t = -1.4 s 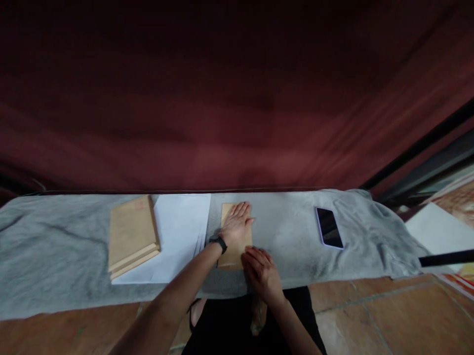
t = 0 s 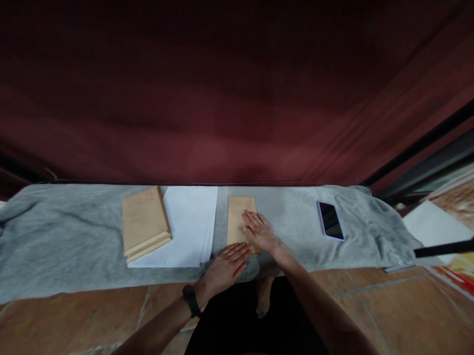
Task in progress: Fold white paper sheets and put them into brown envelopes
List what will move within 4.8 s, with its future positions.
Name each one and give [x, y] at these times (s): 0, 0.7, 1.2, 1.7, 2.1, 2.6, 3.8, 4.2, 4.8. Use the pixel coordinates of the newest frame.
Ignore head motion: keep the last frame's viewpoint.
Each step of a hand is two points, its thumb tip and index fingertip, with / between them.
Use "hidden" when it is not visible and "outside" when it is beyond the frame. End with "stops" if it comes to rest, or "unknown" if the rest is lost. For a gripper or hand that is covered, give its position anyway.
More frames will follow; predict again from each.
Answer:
brown envelope: [242, 224] [242, 225] [242, 224] [242, 225] [243, 225] [244, 226] [243, 223] [255, 214] [245, 227]
left hand: [245, 266]/[255, 253] [244, 266]/[253, 253] [243, 264]/[252, 253] [241, 260]/[249, 253] [235, 254]/[243, 248] [233, 262]/[243, 252] [232, 243]/[227, 225] [244, 239]/[238, 223] [234, 250]/[233, 232]
right hand: [246, 229]/[242, 216] [245, 218]/[248, 206] [247, 231]/[247, 217] [250, 245]/[246, 231] [255, 250]/[250, 237] [252, 269]/[248, 253] [250, 259]/[247, 247] [262, 242]/[253, 244] [259, 260]/[252, 250]

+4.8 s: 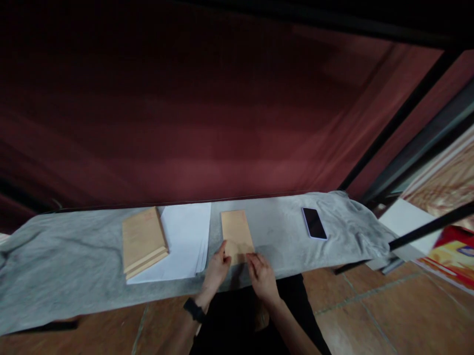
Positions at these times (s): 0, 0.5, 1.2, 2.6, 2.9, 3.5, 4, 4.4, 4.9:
left hand: [228, 259]/[227, 243] [245, 231]/[244, 219] [250, 244]/[252, 231] [246, 286]/[249, 268] [248, 284]/[250, 263] [246, 286]/[247, 269] [241, 285]/[245, 269] [237, 283]/[242, 264] [242, 275]/[245, 258]
right hand: [250, 263]/[244, 256] [243, 270]/[242, 253] [253, 265]/[250, 255] [235, 246]/[230, 236] [233, 235]/[232, 225] [237, 258]/[232, 246] [237, 268]/[238, 250] [243, 275]/[241, 257] [249, 276]/[245, 259]

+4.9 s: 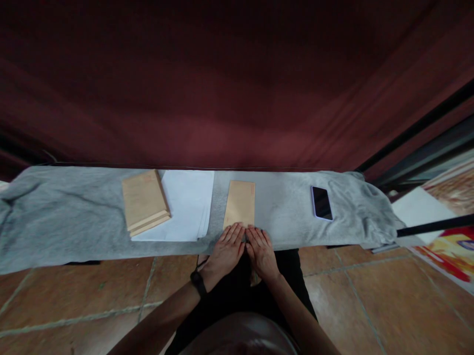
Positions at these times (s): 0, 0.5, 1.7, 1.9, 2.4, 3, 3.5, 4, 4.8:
brown envelope: [239, 205] [240, 206] [236, 213] stops
left hand: [241, 245]/[245, 229] [236, 236]/[237, 224] [233, 236]/[235, 241] [234, 234]/[238, 242] [230, 237]/[235, 245] [229, 241]/[232, 231] [230, 241]/[232, 231] [227, 236]/[231, 235] [224, 236]/[228, 227]
right hand: [249, 246]/[246, 231] [253, 240]/[254, 226] [240, 243]/[235, 229] [239, 232]/[235, 220] [238, 202]/[240, 191] [231, 217]/[227, 205] [237, 240]/[229, 234] [248, 237]/[241, 233] [249, 252]/[242, 238]

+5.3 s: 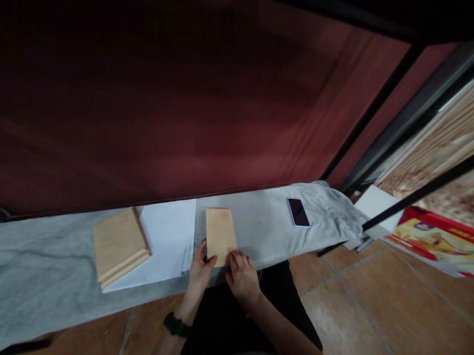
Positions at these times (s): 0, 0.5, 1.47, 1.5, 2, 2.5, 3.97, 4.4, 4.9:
brown envelope: [221, 236] [239, 226] [275, 219] [275, 219] [278, 218] stops
white paper sheet: [167, 239] [167, 239] [167, 239] [167, 239] [167, 239] [167, 239] [164, 241] [159, 239] [220, 240]
left hand: [217, 254]/[209, 241] [241, 246]/[237, 241] [236, 256]/[236, 249] [236, 256]/[236, 249] [236, 257]/[237, 251] [220, 267]/[224, 260] [179, 272]/[183, 272] [178, 267]/[186, 260] [237, 275]/[245, 267]
right hand: [228, 270]/[228, 254] [248, 249]/[246, 254] [278, 233]/[285, 240] [279, 233]/[285, 240] [282, 232]/[285, 238] [286, 242]/[283, 240] [271, 252]/[274, 237] [265, 252]/[265, 239] [242, 249]/[243, 246]

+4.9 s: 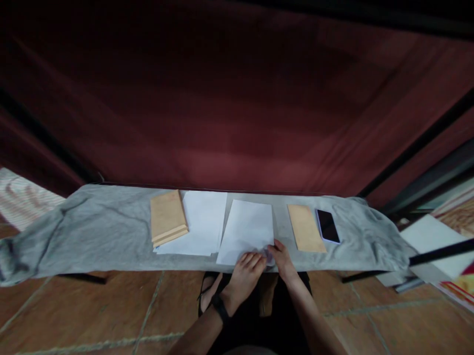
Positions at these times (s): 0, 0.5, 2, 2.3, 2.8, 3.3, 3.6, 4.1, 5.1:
left hand: [259, 268]/[267, 263] [250, 264]/[252, 253] [246, 215]/[247, 205] [243, 211]/[238, 201] [242, 220]/[240, 210] [241, 248]/[241, 234] [243, 259]/[245, 244] [239, 265]/[243, 247] [242, 235]/[238, 223]
right hand: [266, 246]/[266, 244] [274, 242]/[272, 235] [251, 213]/[252, 206] [257, 211]/[262, 203] [254, 223]/[257, 211] [265, 244]/[270, 230] [267, 246]/[269, 232] [263, 253]/[264, 238] [266, 237]/[270, 228]

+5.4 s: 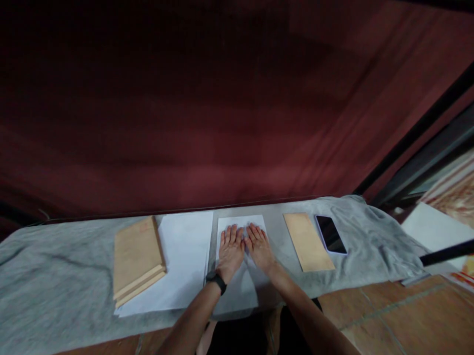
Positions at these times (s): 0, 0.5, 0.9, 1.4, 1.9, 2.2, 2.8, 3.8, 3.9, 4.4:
left hand: [241, 242]/[241, 229] [235, 229]/[227, 219] [234, 229]/[228, 219] [235, 300]/[240, 276] [220, 306]/[237, 285] [224, 297]/[236, 288] [223, 268]/[221, 256] [228, 272]/[229, 254] [237, 274]/[240, 255] [243, 277]/[239, 256]
right hand: [248, 240]/[247, 230] [256, 225]/[259, 215] [256, 246]/[254, 232] [276, 265]/[270, 251] [284, 276]/[272, 261] [289, 279]/[274, 261] [274, 263]/[269, 261] [270, 268]/[269, 251] [257, 270]/[256, 252] [252, 277]/[255, 257]

